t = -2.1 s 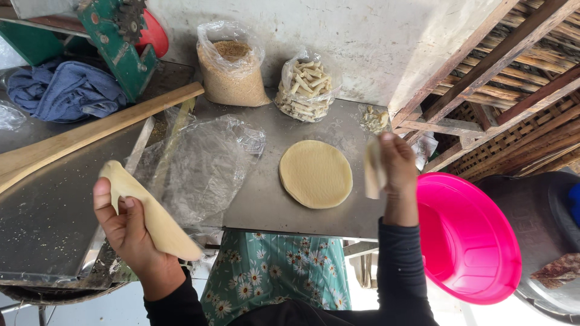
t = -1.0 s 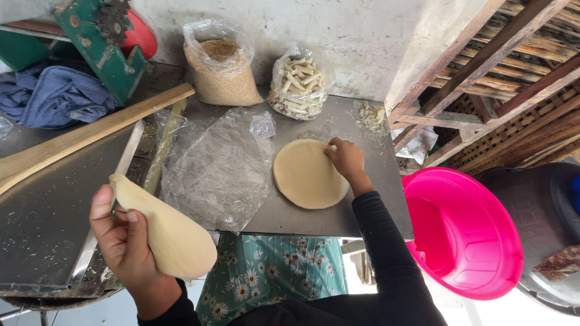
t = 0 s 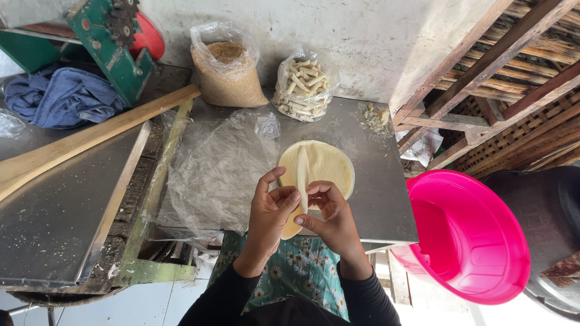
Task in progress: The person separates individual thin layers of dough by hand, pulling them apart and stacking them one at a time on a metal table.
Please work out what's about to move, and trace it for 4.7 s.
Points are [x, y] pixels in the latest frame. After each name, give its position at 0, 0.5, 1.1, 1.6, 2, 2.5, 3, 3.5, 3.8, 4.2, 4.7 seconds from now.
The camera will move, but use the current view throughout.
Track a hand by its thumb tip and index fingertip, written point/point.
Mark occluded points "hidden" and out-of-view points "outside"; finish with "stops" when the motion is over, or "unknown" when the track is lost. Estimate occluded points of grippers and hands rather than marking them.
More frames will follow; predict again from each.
bunch of thin dough sheets: [297, 192] [301, 202] [305, 211] [305, 216] [285, 219] [271, 221] [129, 244] [155, 228] [171, 230] [223, 212] [290, 202]
thin round dough sheet: hidden hidden hidden [315, 201] [298, 231] [298, 222] [397, 195] [310, 166] [314, 176] [313, 174] [317, 172]
left hand: [296, 195]/[285, 170] [307, 201]/[292, 174] [307, 206]/[294, 176] [287, 209]/[290, 186] [280, 201]/[284, 187] [252, 208]/[251, 186] [91, 232]/[107, 215] [119, 223]/[134, 201] [139, 213]/[152, 197] [211, 197]/[208, 174] [280, 191]/[283, 178]
right hand: [296, 220]/[307, 191] [310, 218]/[314, 198] [318, 208]/[320, 204] [337, 195]/[327, 189] [298, 206]/[296, 205] [328, 191]/[318, 198] [413, 161]/[405, 154] [332, 129]/[329, 130] [330, 152]/[334, 150] [330, 150]/[338, 143] [292, 210]/[295, 196]

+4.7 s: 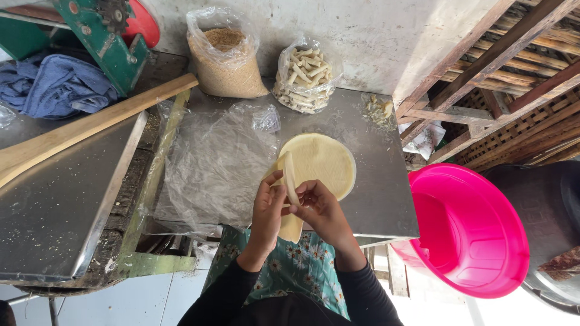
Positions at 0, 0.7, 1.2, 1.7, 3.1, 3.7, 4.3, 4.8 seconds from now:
bunch of thin dough sheets: [289, 197] [286, 211] [268, 206] [244, 203] [145, 217] [205, 206] [241, 202] [234, 203]
thin round dough sheet: hidden [295, 188] [287, 224] [272, 219] [310, 157] [317, 168] stops
left hand: [280, 186]/[282, 172] [270, 194]/[268, 178] [271, 198]/[269, 183] [238, 202]/[238, 183] [126, 211]/[119, 194] [196, 196]/[193, 183] [231, 194]/[228, 179] [223, 195]/[221, 179]
right hand: [291, 206]/[295, 191] [318, 191]/[309, 187] [302, 188]/[283, 193] [279, 188]/[263, 194] [339, 128]/[332, 127] [341, 143]/[344, 143] [334, 146]/[342, 134] [283, 173]/[290, 169]

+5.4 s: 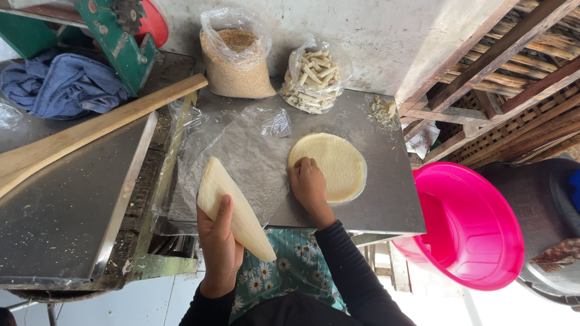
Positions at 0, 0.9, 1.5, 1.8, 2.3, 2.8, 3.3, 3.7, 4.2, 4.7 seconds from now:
bunch of thin dough sheets: [233, 208] [222, 215] [232, 213] [239, 210] [240, 210] [291, 203] [294, 204] [290, 209] [283, 208] [289, 214]
thin round dough sheet: hidden hidden hidden hidden hidden hidden hidden hidden [316, 206] [320, 221]
left hand: [225, 199]/[221, 185] [216, 202]/[212, 189] [225, 201]/[218, 185] [233, 199]/[223, 181] [236, 199]/[227, 181] [277, 182]/[277, 167] [301, 198]/[292, 183] [307, 203]/[299, 188] [300, 211]/[299, 196] [315, 214]/[307, 199]
right hand: [291, 168]/[298, 167] [314, 157]/[311, 154] [309, 144]/[302, 139] [306, 144]/[304, 140] [305, 141]/[305, 137] [293, 210]/[300, 190] [309, 207]/[313, 192] [315, 201]/[310, 200] [323, 203]/[316, 203] [325, 207]/[310, 204]

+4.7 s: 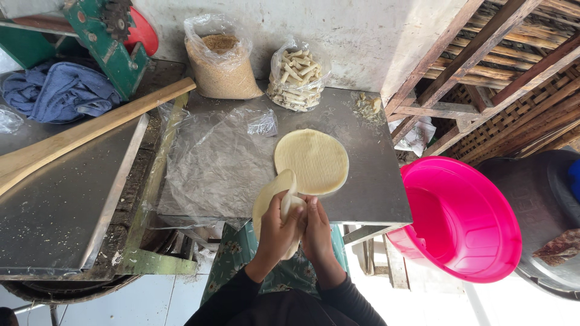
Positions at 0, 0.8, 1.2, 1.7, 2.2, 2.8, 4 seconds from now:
bunch of thin dough sheets: [275, 208] [244, 196] [184, 213] [196, 206] [230, 198] [240, 202] [286, 171]
thin round dough sheet: [295, 210] [353, 187] [342, 150] [307, 157] [319, 153] [323, 147] [323, 147]
left hand: [299, 207]/[292, 193] [199, 188]/[205, 188] [156, 198]/[148, 177] [173, 189]/[166, 171] [211, 181]/[207, 164] [225, 182]/[219, 163] [286, 176]/[279, 149]
right hand: [311, 201]/[297, 199] [403, 161]/[394, 161] [357, 124]/[349, 121] [328, 138]/[328, 139] [328, 143]/[331, 143] [288, 169]/[300, 158] [286, 219]/[296, 166]

